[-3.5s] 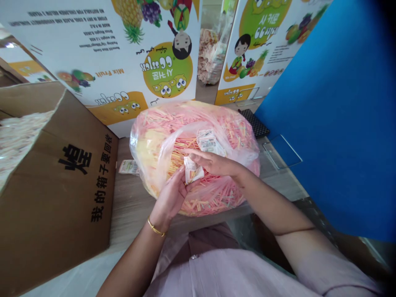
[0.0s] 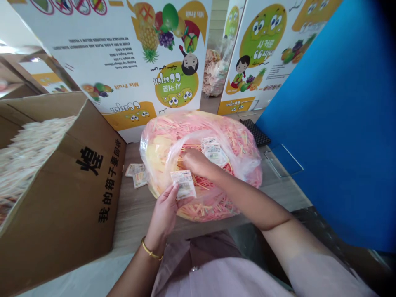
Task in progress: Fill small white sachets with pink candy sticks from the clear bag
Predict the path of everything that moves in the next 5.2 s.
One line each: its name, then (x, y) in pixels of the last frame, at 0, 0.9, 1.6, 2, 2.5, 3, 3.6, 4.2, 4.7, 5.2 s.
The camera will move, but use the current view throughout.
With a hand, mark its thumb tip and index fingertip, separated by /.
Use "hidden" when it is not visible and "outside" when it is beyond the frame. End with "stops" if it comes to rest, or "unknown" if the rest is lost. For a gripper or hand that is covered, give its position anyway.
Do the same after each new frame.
small white sachet: (184, 184) (187, 182) (188, 173) (191, 172) (191, 173) (190, 173) (193, 175) (193, 175) (195, 172) (196, 178)
bunch of candy sticks: hidden (185, 157) (202, 142) (202, 155) (201, 165) (206, 156) (200, 164) (199, 167) (211, 149) (208, 159)
left hand: (182, 183)/(184, 181) (186, 181)/(187, 180) (188, 173)/(189, 172) (189, 173)/(190, 172) (189, 175)/(190, 173) (189, 175)/(192, 173) (193, 177)/(196, 176) stops
right hand: (186, 160)/(183, 163) (183, 159)/(182, 159) (198, 145)/(197, 148) (195, 162)/(197, 161) (195, 172)/(201, 171) (198, 162)/(199, 163) (194, 171)/(200, 173) (193, 166)/(198, 171) (200, 153)/(203, 158) (201, 165)/(202, 160)

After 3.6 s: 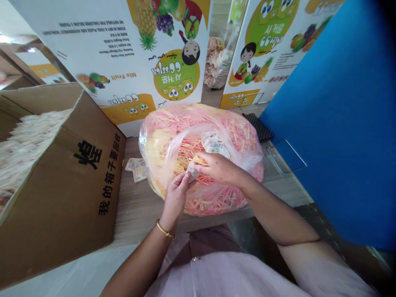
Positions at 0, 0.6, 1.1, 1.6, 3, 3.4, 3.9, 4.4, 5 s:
small white sachet: (192, 171) (192, 171) (194, 167) (195, 173) (198, 167) (197, 167) (197, 170) (191, 161) (197, 166)
bunch of candy sticks: (199, 159) (198, 163) (211, 144) (208, 154) (219, 141) (205, 151) (198, 166) hidden hidden
left hand: (192, 173)/(195, 171) (191, 171)/(196, 169) (191, 171)/(194, 169) (192, 171)/(193, 169) (195, 172)/(197, 168) (195, 171)/(197, 168) (193, 167)/(195, 164) (186, 161)/(192, 160) (193, 167)/(195, 164)
right hand: (193, 167)/(199, 168) (192, 161)/(198, 167) (199, 148)/(202, 153) (201, 160)/(201, 156) (221, 122)/(216, 145) (202, 139)/(197, 160) (192, 153)/(183, 157) (191, 186)/(194, 186) (200, 154)/(195, 155)

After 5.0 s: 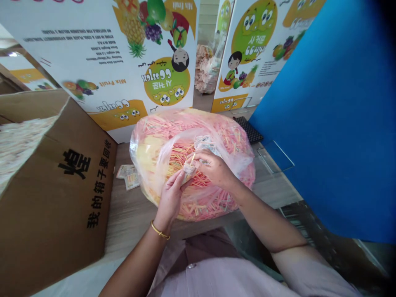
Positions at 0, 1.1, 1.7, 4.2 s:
small white sachet: (189, 171) (114, 187) (125, 175) (131, 178)
left hand: (185, 173)/(188, 169) (113, 187)/(117, 186) (128, 181)/(120, 180) (176, 171)/(179, 170)
right hand: (191, 160)/(186, 160) (211, 148)/(206, 147) (214, 152)/(216, 154) (177, 154)/(180, 154)

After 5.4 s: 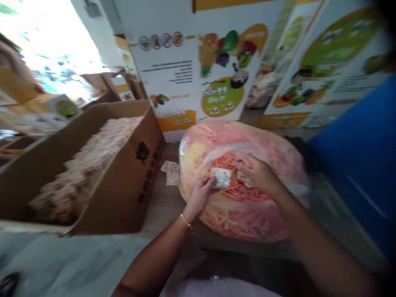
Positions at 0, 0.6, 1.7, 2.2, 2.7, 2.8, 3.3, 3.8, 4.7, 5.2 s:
small white sachet: (221, 177) (227, 175) (234, 178) (235, 174) (233, 172) (233, 172) (236, 171) (235, 173) (234, 174) (231, 174)
bunch of candy sticks: (241, 165) (241, 174) (263, 154) (273, 154) (250, 158) (243, 166) (281, 138) (252, 158) (233, 175) hidden
left hand: (222, 177)/(223, 180) (225, 178)/(227, 179) (228, 180)/(231, 179) (229, 177)/(233, 176) (226, 175)/(228, 173) (227, 175)/(229, 173) (230, 174)/(231, 174) (231, 174)/(233, 175) (231, 171)/(230, 172) (227, 171)/(230, 170)
right hand: (237, 161)/(236, 164) (235, 176)/(234, 169) (260, 143)/(250, 164) (274, 143)/(259, 161) (240, 154)/(243, 159) (237, 165)/(239, 167) (274, 132)/(262, 152) (253, 147)/(243, 164) (236, 153)/(226, 155) (249, 147)/(240, 151)

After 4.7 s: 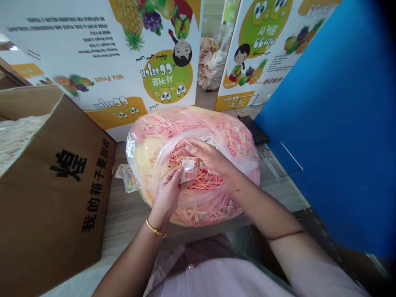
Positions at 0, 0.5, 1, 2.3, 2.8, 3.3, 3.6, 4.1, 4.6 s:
small white sachet: (189, 169) (187, 169) (188, 170) (98, 195) (124, 176) (129, 182) stops
small white sachet: hidden hidden hidden hidden hidden (209, 152) (205, 151) (175, 184) (178, 182)
left hand: (185, 167)/(187, 166) (183, 167)/(186, 163) (190, 178)/(193, 174) (103, 197)/(105, 194) (132, 181)/(124, 179) (116, 188)/(107, 183) (178, 189)/(172, 172) (171, 183)/(175, 176) (175, 181)/(178, 174)
right hand: (184, 147)/(177, 149) (198, 136)/(192, 142) (201, 159)/(201, 161) (199, 155)/(200, 159) (215, 154)/(217, 158) (217, 150)/(221, 156) (210, 156)/(213, 166) (185, 163)/(186, 161) (182, 161)/(180, 158)

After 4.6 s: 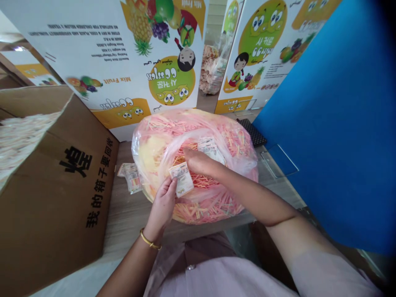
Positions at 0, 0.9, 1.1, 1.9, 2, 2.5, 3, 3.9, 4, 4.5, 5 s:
small white sachet: (181, 179) (188, 172) (188, 171) (194, 171) (194, 171) (193, 170) (193, 169) stops
bunch of candy sticks: hidden (197, 149) (200, 146) (219, 131) (215, 136) (202, 152) (200, 153) (202, 151) (199, 151) (198, 157) (195, 160)
left hand: (179, 178)/(181, 172) (189, 173)/(190, 173) (190, 172)/(191, 173) (191, 174)/(195, 173) (192, 174)/(196, 173) (191, 172)/(196, 173) (191, 171)/(196, 171) (191, 172)/(197, 172) (191, 172)/(197, 171) (191, 169)/(196, 171) (190, 169)/(194, 168)
right hand: (185, 160)/(183, 157) (196, 152)/(194, 153) (200, 150)/(199, 152) (216, 121)/(212, 144) (210, 126)/(207, 148) (200, 139)/(199, 155) (194, 144)/(195, 161) (198, 141)/(198, 156) (195, 143)/(195, 159) (191, 143)/(180, 158) (190, 147)/(180, 158)

